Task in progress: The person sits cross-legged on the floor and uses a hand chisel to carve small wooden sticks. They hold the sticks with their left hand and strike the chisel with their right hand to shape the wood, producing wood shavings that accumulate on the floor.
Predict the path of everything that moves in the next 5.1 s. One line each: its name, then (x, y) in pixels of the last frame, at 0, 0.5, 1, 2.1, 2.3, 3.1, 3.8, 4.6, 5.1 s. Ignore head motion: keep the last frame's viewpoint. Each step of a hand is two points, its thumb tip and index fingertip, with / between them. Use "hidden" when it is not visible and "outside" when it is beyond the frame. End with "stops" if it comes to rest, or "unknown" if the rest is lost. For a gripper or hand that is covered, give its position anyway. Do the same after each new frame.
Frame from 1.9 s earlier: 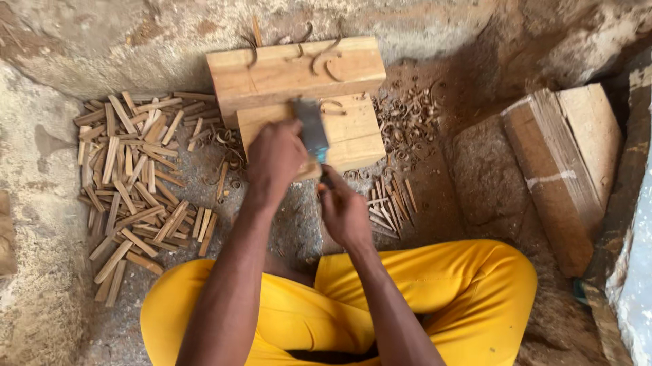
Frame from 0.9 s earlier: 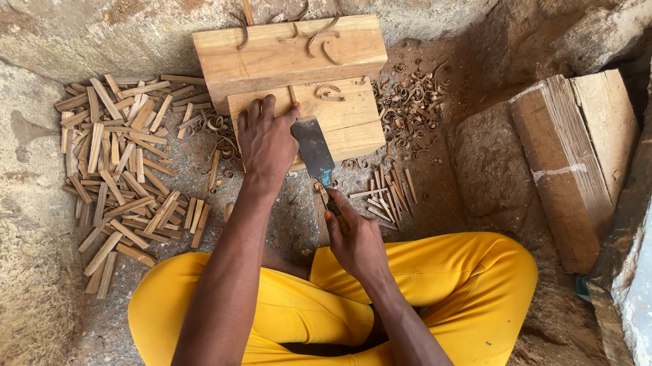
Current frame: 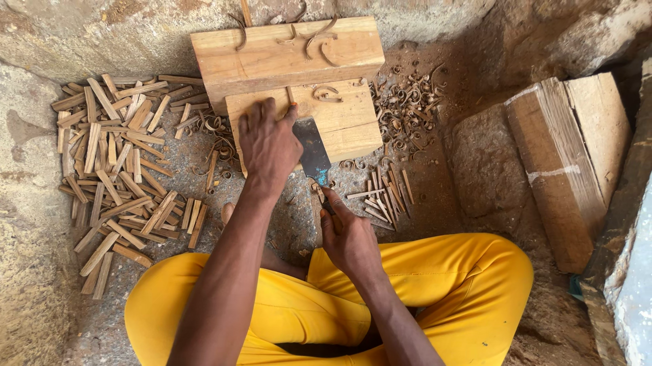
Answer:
wide chisel with blue-marked blade: (320, 172) (306, 138) (336, 154) (326, 168) (326, 168) (322, 168) (311, 132) (322, 166) (320, 167)
left hand: (282, 130)/(289, 105) (301, 142)/(305, 117) (293, 117)/(296, 102) (277, 125)/(294, 108) (283, 126)/(295, 109) (285, 126)/(294, 101) (291, 121)/(298, 104) (275, 125)/(292, 105) (277, 127)/(292, 103)
right hand: (326, 214)/(327, 190) (312, 180)/(311, 159) (338, 199)/(341, 174) (330, 213)/(335, 187) (331, 213)/(335, 188) (328, 212)/(330, 185) (314, 173)/(318, 149) (326, 211)/(331, 187) (326, 210)/(330, 185)

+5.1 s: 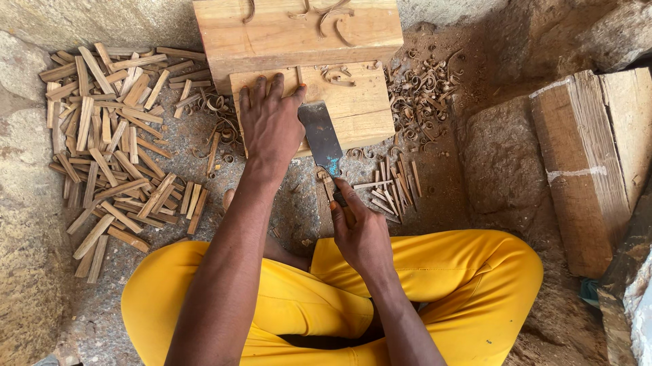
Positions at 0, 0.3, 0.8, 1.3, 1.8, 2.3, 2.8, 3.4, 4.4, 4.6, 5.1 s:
wide chisel with blue-marked blade: (330, 159) (329, 155) (317, 137) (313, 124) (340, 157) (341, 157) (339, 159) (333, 158) (308, 116) (335, 124) (333, 158)
left hand: (284, 113)/(300, 88) (285, 116)/(300, 88) (288, 122)/(308, 98) (285, 113)/(298, 83) (296, 99)/(302, 84) (292, 102)/(299, 88) (278, 105)/(302, 94) (287, 103)/(302, 92) (291, 116)/(304, 99) (276, 104)/(287, 84) (274, 107)/(295, 83)
right hand: (334, 205)/(339, 179) (333, 202)/(338, 175) (319, 180)/(322, 154) (313, 166)/(319, 142) (340, 200)/(350, 176) (341, 201)/(347, 174) (342, 206)/(348, 181) (338, 206)/(344, 180) (312, 160)/(316, 138) (332, 170)/(339, 148) (338, 203)/(344, 179)

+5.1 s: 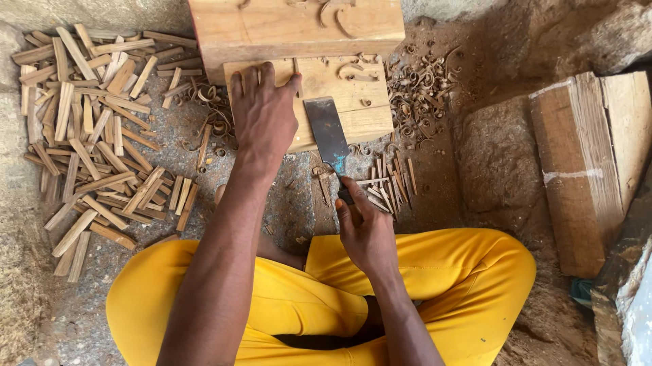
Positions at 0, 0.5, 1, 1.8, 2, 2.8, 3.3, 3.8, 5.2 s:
wide chisel with blue-marked blade: (335, 156) (328, 147) (317, 118) (356, 179) (363, 184) (364, 187) (354, 176) (348, 179) (350, 170)
thin shaved wooden stick: (297, 76) (297, 71) (297, 85) (297, 113) (317, 117) (354, 134) hidden hidden hidden
left hand: (273, 102)/(296, 78) (278, 101)/(296, 75) (279, 107)/(290, 77) (293, 83)/(292, 73) (307, 99)/(307, 98) (356, 135)/(351, 123) (114, 192)/(107, 178) (167, 210)/(165, 202) (192, 132)/(183, 103)
right hand: (339, 202)/(346, 178) (333, 192)/(336, 164) (319, 158)/(323, 133) (352, 225)/(360, 196) (359, 235)/(370, 199) (356, 237)/(370, 201) (344, 231)/(360, 191) (336, 231)/(353, 191) (336, 224)/(354, 183)

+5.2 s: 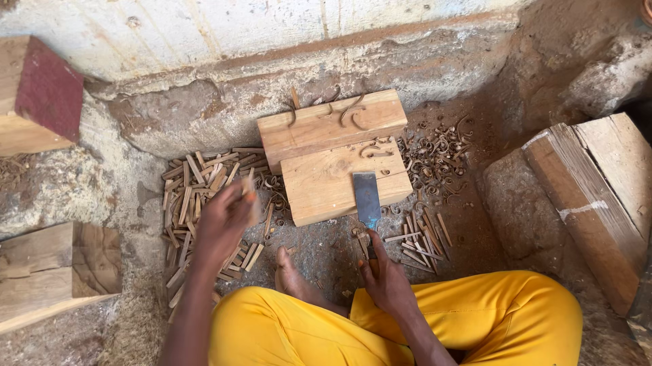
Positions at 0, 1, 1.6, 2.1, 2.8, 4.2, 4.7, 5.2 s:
rough flat wooden stick: (251, 201) (308, 171) (320, 175) (316, 176) (297, 168) (312, 161) (309, 162) (307, 166)
left hand: (252, 199)/(248, 183) (304, 174)/(297, 148) (311, 171)/(308, 155) (310, 171)/(309, 161) (306, 166)/(301, 162) (308, 189)/(319, 173) (307, 189)/(316, 173) (312, 188)/(309, 177)
right hand: (362, 264)/(375, 229) (353, 263)/(368, 228) (350, 262)/(366, 225) (351, 261)/(367, 227) stops

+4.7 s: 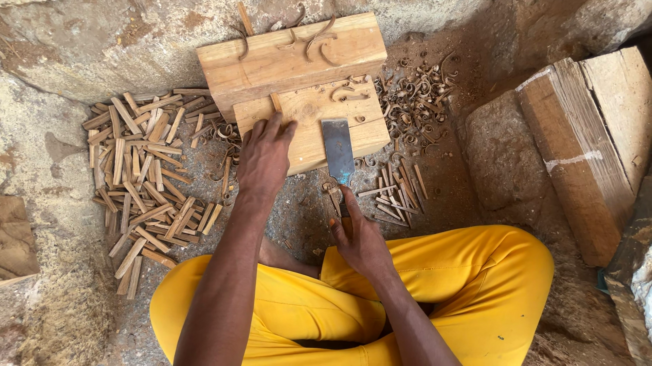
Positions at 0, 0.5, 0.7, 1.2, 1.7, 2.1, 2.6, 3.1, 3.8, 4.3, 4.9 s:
wide chisel with blue-marked blade: (342, 173) (341, 173) (341, 172) (341, 178) (328, 182) (318, 184) (315, 181) (308, 148) (340, 154) (315, 181) (304, 158)
left hand: (277, 143)/(288, 124) (283, 142)/(279, 129) (287, 139)/(285, 123) (289, 136)/(288, 120) (273, 147)/(289, 122) (283, 152)/(290, 122) (299, 173)/(304, 153) (309, 149)/(312, 129) (259, 149)/(269, 131) (267, 151)/(269, 136) (305, 161)/(303, 142)
right hand: (331, 222)/(347, 181) (332, 221)/(347, 184) (339, 217)/(348, 186) (341, 230)/(349, 194) (336, 230)/(337, 202) (327, 232)/(326, 204) (323, 231)/(320, 203) (313, 200)/(323, 208) (339, 196)/(344, 168) (322, 225)/(326, 199) (311, 200)/(310, 197)

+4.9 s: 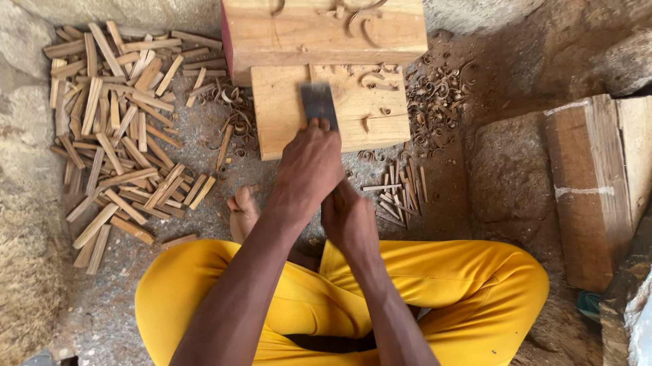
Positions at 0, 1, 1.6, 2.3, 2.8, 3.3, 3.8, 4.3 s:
wide chisel with blue-marked blade: (327, 142) (334, 160) (327, 123) (361, 166) (360, 165) (349, 173) (344, 172) (343, 170)
left hand: (328, 146)/(329, 125) (316, 156)/(316, 150) (325, 137)/(325, 130) (303, 117)/(313, 98) (310, 115)/(313, 99) (296, 122)/(319, 102) (307, 129)/(319, 103) (306, 123)/(318, 94)
right hand: (330, 189)/(327, 184) (334, 205)/(339, 179) (327, 169)/(328, 159) (358, 211)/(365, 186) (360, 217)/(366, 190) (351, 223)/(358, 195) (348, 221)/(352, 194) (346, 218)/(350, 191)

